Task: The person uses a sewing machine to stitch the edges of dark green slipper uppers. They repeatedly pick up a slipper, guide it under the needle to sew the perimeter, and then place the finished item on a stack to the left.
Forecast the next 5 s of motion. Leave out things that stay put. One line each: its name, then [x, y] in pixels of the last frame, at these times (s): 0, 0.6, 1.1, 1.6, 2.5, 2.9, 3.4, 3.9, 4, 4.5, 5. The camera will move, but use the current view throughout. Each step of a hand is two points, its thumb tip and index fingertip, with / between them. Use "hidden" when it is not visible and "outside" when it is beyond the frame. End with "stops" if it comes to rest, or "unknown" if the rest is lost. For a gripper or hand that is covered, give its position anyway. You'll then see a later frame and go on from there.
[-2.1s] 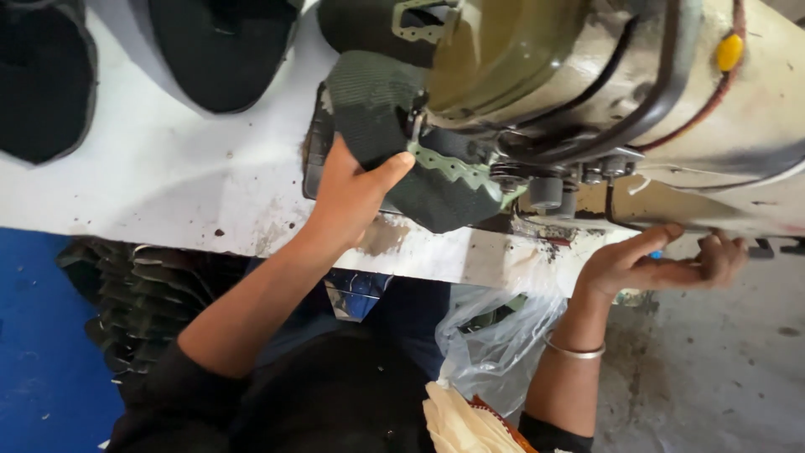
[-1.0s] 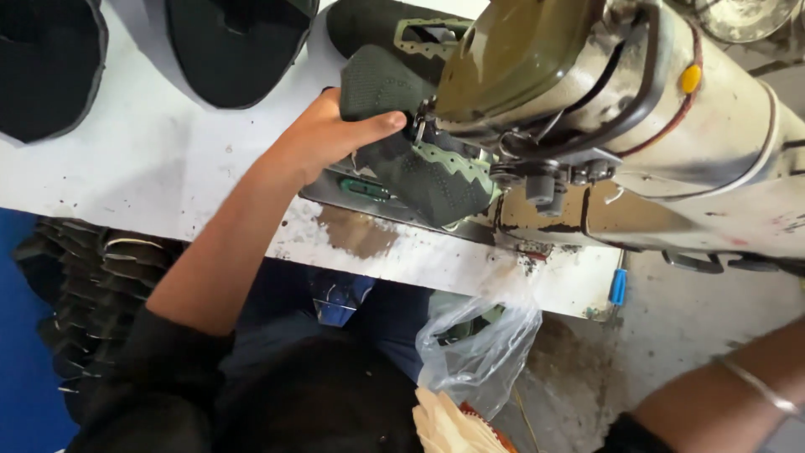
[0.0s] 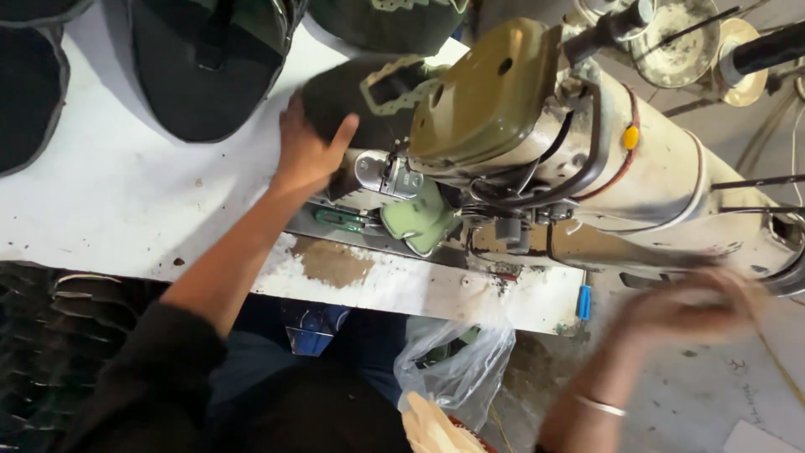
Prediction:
dark green shoe upper with light green eyelet trim: [371, 101] [409, 82] stops
dark green shoe upper with light green eyelet trim: [211, 60] [224, 48] [234, 206] [301, 293] [308, 298] [314, 300] [345, 278] [379, 192] [377, 190] [371, 179] [373, 179]
black and green shoe tongue: hidden [472, 195] [452, 286] [392, 305] [355, 308] [356, 310] [389, 300] [427, 211] [425, 207] [426, 199] [426, 189]
left hand: [354, 124]/[317, 86] [245, 139]/[184, 78] [173, 272]/[163, 252] [244, 285]/[254, 264] [270, 301]/[296, 288] [280, 307]/[297, 285] [312, 284]/[323, 264] [364, 179]/[367, 159] [364, 174]/[365, 156] [375, 212]/[376, 191] [377, 203]/[374, 184]
right hand: [705, 265]/[706, 271] [468, 191]/[499, 174] [469, 297]/[468, 270] [393, 305]/[391, 284] [371, 304]/[360, 282] [370, 306]/[360, 285] [426, 286]/[404, 275] [491, 200]/[464, 194] [493, 198]/[468, 193] [498, 226]/[498, 211] [565, 257]/[604, 267]

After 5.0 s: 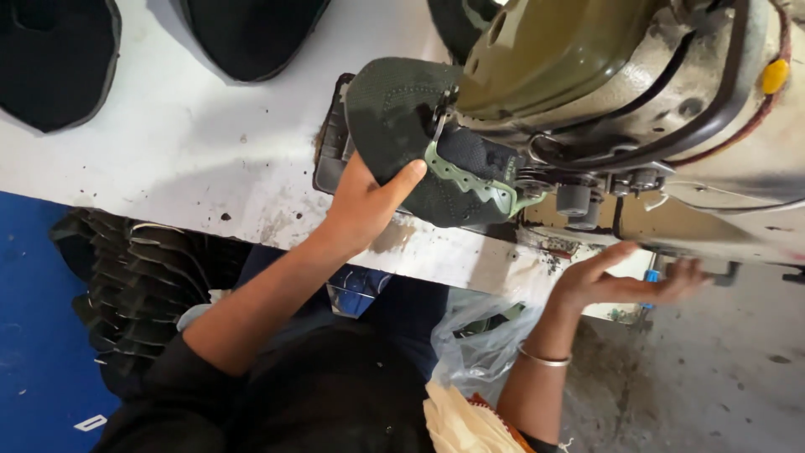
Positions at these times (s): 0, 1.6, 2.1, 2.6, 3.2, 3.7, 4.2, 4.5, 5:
dark green shoe upper with light green eyelet trim: [415, 141] [442, 122] [447, 116] [422, 29] [422, 49] stops
black and green shoe tongue: [475, 154] [490, 132] hidden hidden hidden hidden hidden hidden hidden
dark green shoe upper with light green eyelet trim: hidden hidden hidden hidden outside outside outside outside [225, 202]
black and green shoe tongue: hidden hidden hidden hidden [492, 169] [481, 241] [487, 264] [475, 263] [492, 279]
left hand: [419, 168]/[416, 146] [439, 139]/[432, 120] [439, 94]/[435, 105] [414, 53]/[389, 26] [339, 161]/[337, 147] [252, 77]/[240, 26] [144, 69]/[6, 13] outside [98, 236]/[96, 217]

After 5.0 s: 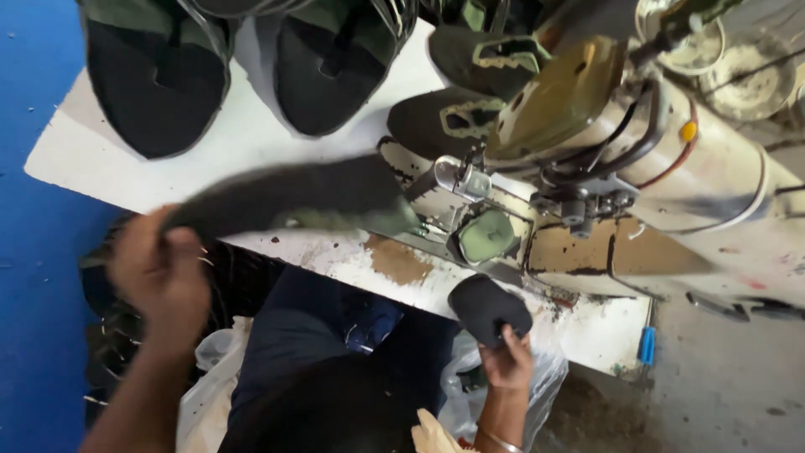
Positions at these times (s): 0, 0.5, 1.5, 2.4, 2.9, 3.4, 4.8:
dark green shoe upper with light green eyelet trim: [302, 199] [373, 269] [379, 274] [402, 265] [437, 181] [434, 174] [443, 173]
black and green shoe tongue: [489, 310] [448, 297] [416, 292] [430, 294] [476, 215] [473, 206] [482, 185]
left hand: [192, 224]/[188, 212] [309, 262]/[324, 245] [341, 279]/[363, 271] [366, 264]/[375, 250] [418, 170]/[424, 159] [424, 183]/[423, 163] [440, 185]/[432, 162]
right hand: [505, 329]/[506, 300] [449, 300]/[444, 289] [426, 291]/[418, 276] [465, 284]/[455, 271] [525, 209]/[503, 196] [531, 199]/[498, 185] [676, 284]/[688, 292]

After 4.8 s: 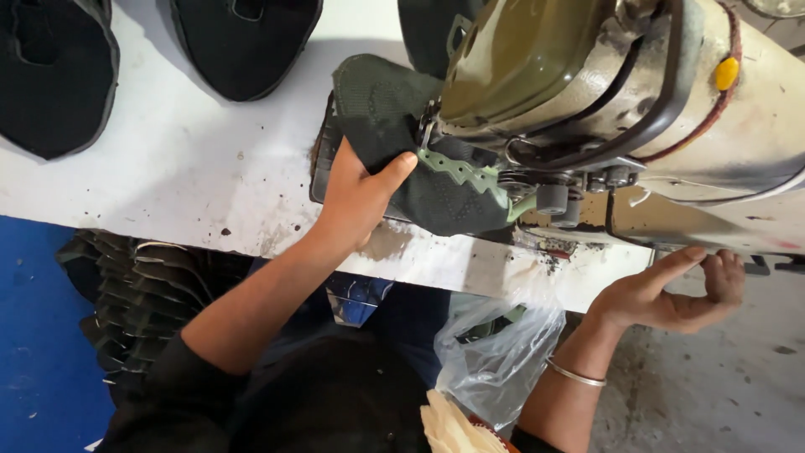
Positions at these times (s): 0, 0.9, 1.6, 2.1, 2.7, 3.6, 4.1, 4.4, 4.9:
dark green shoe upper with light green eyelet trim: [409, 148] [426, 134] [407, 44] hidden hidden [411, 38] stops
bunch of green and black shoe tongues: hidden hidden hidden hidden hidden hidden [508, 357] [525, 282] [478, 227]
left hand: [410, 160]/[397, 129] [416, 138]/[410, 124] [410, 55]/[406, 51] [359, 101]/[313, 68] [327, 184]/[313, 153] [336, 176]/[327, 147] [341, 188]/[332, 159] [339, 184]/[330, 156] [332, 186]/[325, 159]
right hand: [705, 253]/[719, 260] outside outside [775, 318]/[761, 311] [454, 282]/[481, 280] [467, 270]/[480, 256] [516, 351]/[529, 334] [536, 274]/[551, 244] [534, 252]/[540, 244]

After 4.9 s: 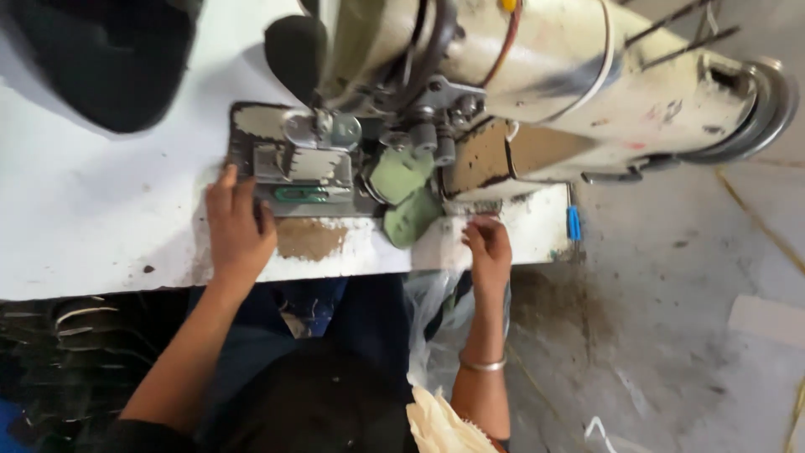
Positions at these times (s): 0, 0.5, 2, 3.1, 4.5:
bunch of green and black shoe tongues: hidden hidden [467, 301] [483, 319] [361, 212]
stack of black and green shoe uppers: hidden hidden outside [76, 94] [69, 95]
left hand: [266, 207]/[254, 182] [275, 204]/[261, 178] outside [166, 158]/[130, 114] [193, 216]/[164, 191]
right hand: [473, 230]/[477, 222] [450, 284]/[469, 264] [447, 319]/[474, 295] [486, 337]/[503, 307] [353, 81]/[359, 60]

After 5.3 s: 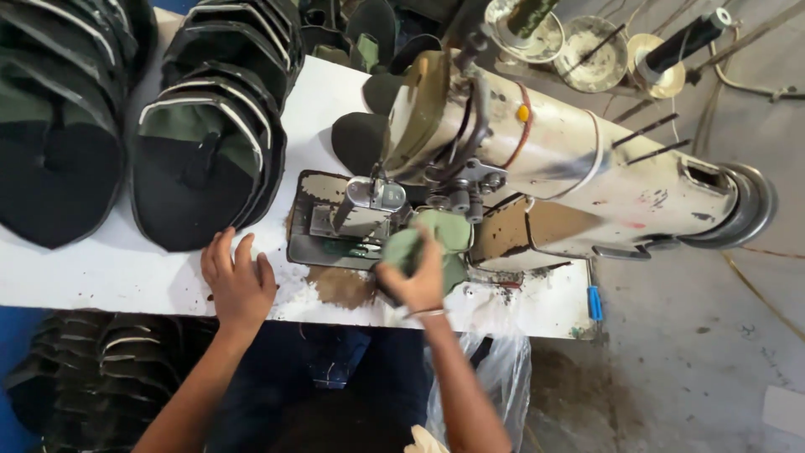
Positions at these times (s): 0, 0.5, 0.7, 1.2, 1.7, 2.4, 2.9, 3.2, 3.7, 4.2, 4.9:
bunch of green and black shoe tongues: [405, 258] [424, 251] [425, 250] [425, 250] [425, 250] [425, 250] [425, 250] [425, 250] [425, 250] hidden hidden
dark green shoe upper with light green eyelet trim: [196, 174] [196, 174] [198, 172] [187, 203] [316, 301] [315, 309] [326, 307] [326, 309] [339, 299] [365, 211] [358, 207]
black and green shoe tongue: hidden hidden [444, 306] [427, 312] [409, 305] [371, 325] [364, 320] [365, 321] [375, 316] [415, 229] [405, 223]
left hand: [262, 257]/[249, 236] [250, 253]/[224, 229] [226, 241]/[174, 208] [144, 258]/[138, 242] [249, 305]/[256, 292] [280, 309]/[309, 299] [290, 311]/[313, 306] [297, 315]/[315, 302] [310, 302]/[324, 291] [349, 201]/[358, 190] [370, 225]/[367, 210]
right hand: [391, 261]/[430, 223] [425, 266]/[450, 231] [454, 300]/[452, 273] [429, 317]/[452, 292] [417, 311]/[419, 295] [382, 325]/[376, 296] [375, 312]/[365, 295] [373, 314]/[365, 298] [404, 289]/[382, 285] [460, 211]/[431, 206] [452, 224]/[448, 224]

